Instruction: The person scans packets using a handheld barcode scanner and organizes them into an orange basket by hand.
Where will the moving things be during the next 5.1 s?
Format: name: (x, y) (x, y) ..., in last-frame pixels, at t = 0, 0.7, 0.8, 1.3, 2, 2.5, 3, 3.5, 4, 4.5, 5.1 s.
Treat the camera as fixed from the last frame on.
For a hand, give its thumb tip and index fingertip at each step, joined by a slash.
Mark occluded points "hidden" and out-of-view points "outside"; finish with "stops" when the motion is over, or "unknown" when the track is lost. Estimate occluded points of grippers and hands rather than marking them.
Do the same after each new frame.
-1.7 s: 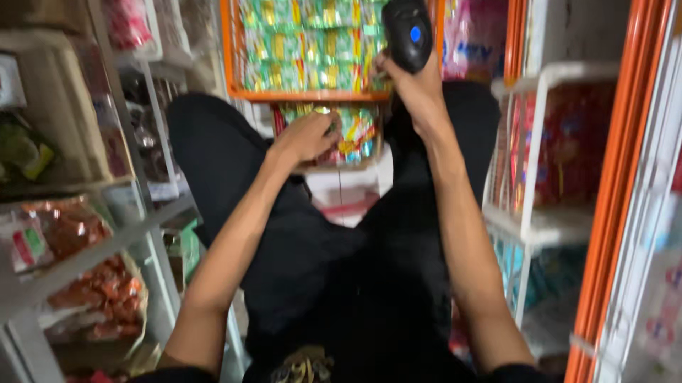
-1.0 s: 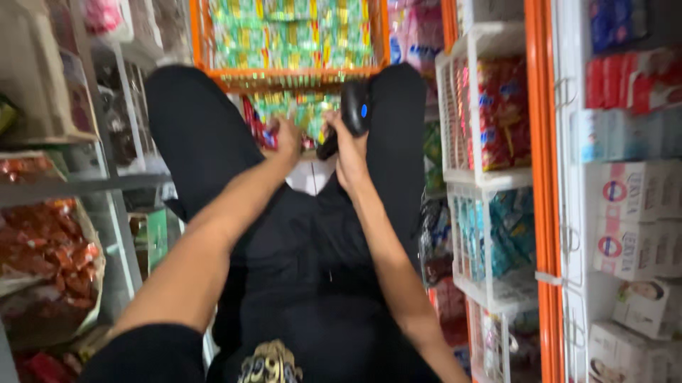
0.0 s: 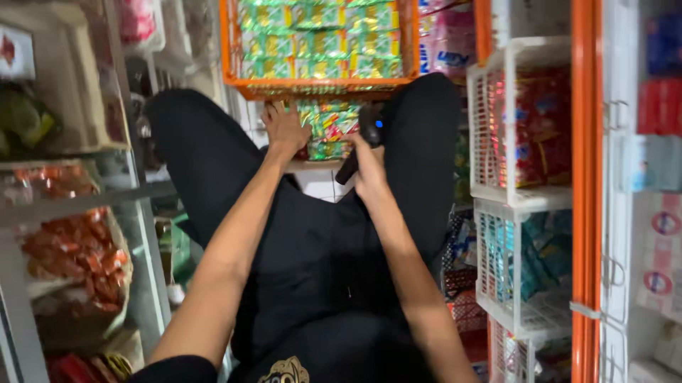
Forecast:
black handheld barcode scanner: (368, 130) (360, 130) (359, 131) (365, 133) (373, 135) (380, 142) (392, 141) (394, 141) (379, 129) (340, 108) (374, 98)
green and yellow sachet packet: hidden hidden hidden hidden hidden hidden hidden hidden (340, 115) (304, 106) (318, 97)
left hand: (309, 127)/(288, 97) (320, 129)/(297, 105) (322, 132)/(301, 110) (315, 126)/(305, 112) (329, 142)/(328, 112) (343, 137)/(349, 113) (350, 141)/(355, 124) (337, 149)/(358, 121) (341, 105)/(340, 97) (305, 90)/(300, 75) (295, 79)/(294, 77)
right hand: (348, 135)/(352, 135) (346, 133)/(347, 132) (345, 134)/(345, 135) (350, 135)/(350, 135) (358, 136)/(358, 137) (369, 136)/(364, 139) (379, 141)/(377, 142) (381, 139)/(378, 139) (362, 131)/(360, 133) (313, 119)/(336, 97) (342, 102)/(353, 102)

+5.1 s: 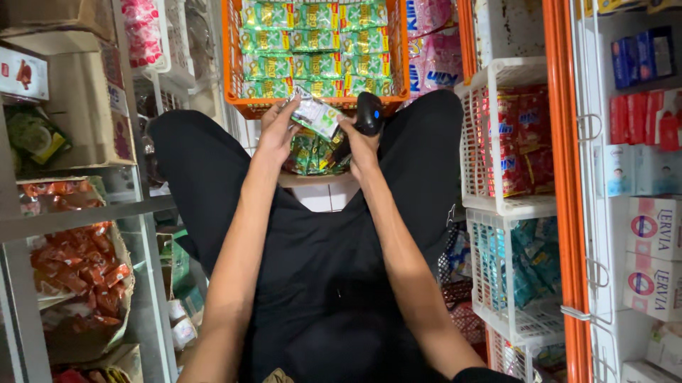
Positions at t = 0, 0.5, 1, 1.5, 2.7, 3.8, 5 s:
black handheld barcode scanner: (368, 115) (374, 113) (391, 108) (359, 116) (377, 123) (375, 115) (385, 121)
green and yellow sachet packet: (317, 115) (322, 112) (336, 112) (313, 97) (327, 125) (324, 104) (320, 128)
left hand: (295, 100)/(295, 98) (300, 97)/(299, 98) (310, 103)/(308, 106) (308, 98)/(294, 84) (323, 113)/(323, 96) (322, 99)/(318, 88) (329, 146)/(320, 115)
right hand: (339, 119)/(349, 119) (347, 119)/(353, 121) (363, 111)/(373, 113) (340, 123)/(348, 122) (353, 128)/(363, 119) (347, 115)/(350, 113) (354, 130)/(358, 127)

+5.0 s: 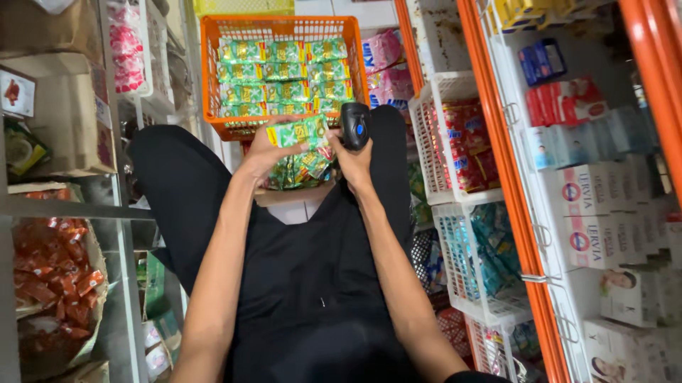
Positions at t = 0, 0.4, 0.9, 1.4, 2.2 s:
black handheld barcode scanner: (355, 126) (359, 129) (350, 111) (339, 110) (357, 99)
green and yellow sachet packet: (298, 134) (310, 141) (311, 128) (307, 125) (313, 102)
left hand: (306, 148)/(297, 122) (318, 155)/(310, 129) (314, 138)/(302, 120) (311, 133)/(300, 117) (306, 110)/(293, 86)
right hand: (328, 135)/(332, 133) (332, 141)/(345, 141) (330, 125)/(339, 127) (326, 126)/(332, 124) (335, 108)/(342, 110)

